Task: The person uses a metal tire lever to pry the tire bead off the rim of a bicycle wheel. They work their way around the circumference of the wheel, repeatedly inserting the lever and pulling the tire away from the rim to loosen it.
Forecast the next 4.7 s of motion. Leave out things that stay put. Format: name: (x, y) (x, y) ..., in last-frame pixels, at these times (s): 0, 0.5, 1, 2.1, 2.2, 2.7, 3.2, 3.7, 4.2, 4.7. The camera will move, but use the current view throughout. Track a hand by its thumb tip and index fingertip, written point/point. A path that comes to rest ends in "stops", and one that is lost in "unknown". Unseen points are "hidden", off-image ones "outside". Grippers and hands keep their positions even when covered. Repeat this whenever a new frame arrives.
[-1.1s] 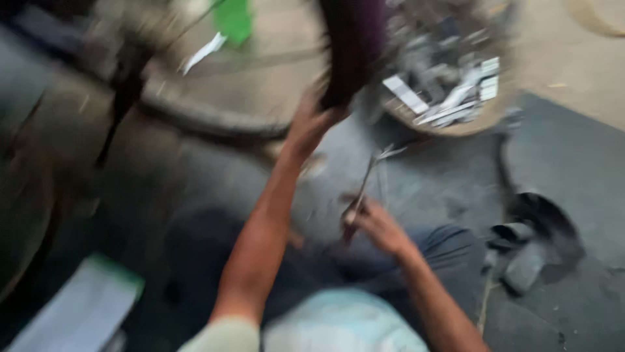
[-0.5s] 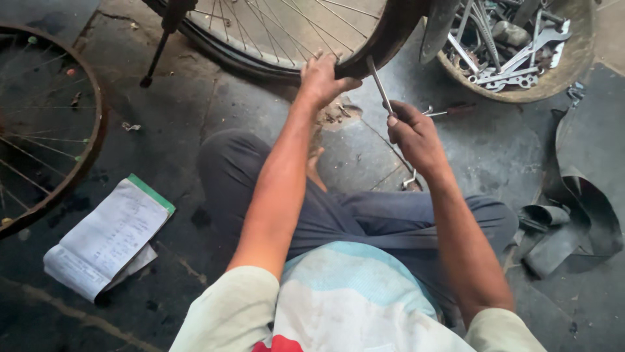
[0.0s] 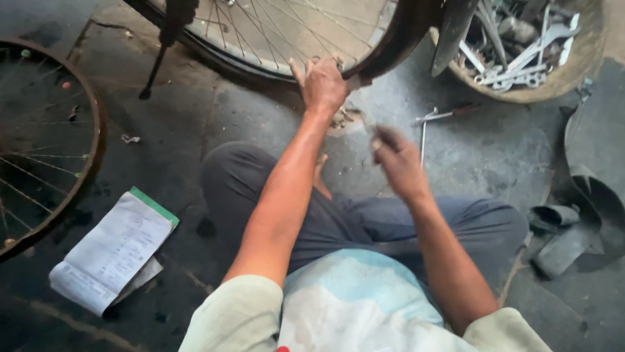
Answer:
metal tire lever with red handle: (376, 137) (328, 90) (383, 132) (418, 160) stops
bicycle rear wheel with black tire: (259, 15) outside outside outside outside outside outside outside (330, 59) (330, 59)
left hand: (358, 66)/(339, 55) (367, 91)/(338, 60) (361, 93)/(336, 50) (325, 83)/(328, 74) (325, 81)/(326, 73) (312, 83)/(305, 83) (409, 62)/(386, 39) (406, 82)/(388, 53) (260, 163)/(229, 136) (227, 253)/(229, 250)
right hand: (370, 145)/(369, 130) (316, 68)/(312, 73) (379, 149)/(381, 145) (316, 96)/(324, 88) (317, 98)/(325, 95) (321, 105)/(326, 98) (323, 100)/(323, 79) (316, 112)/(315, 91) (386, 172)/(386, 159) (372, 185)/(372, 170)

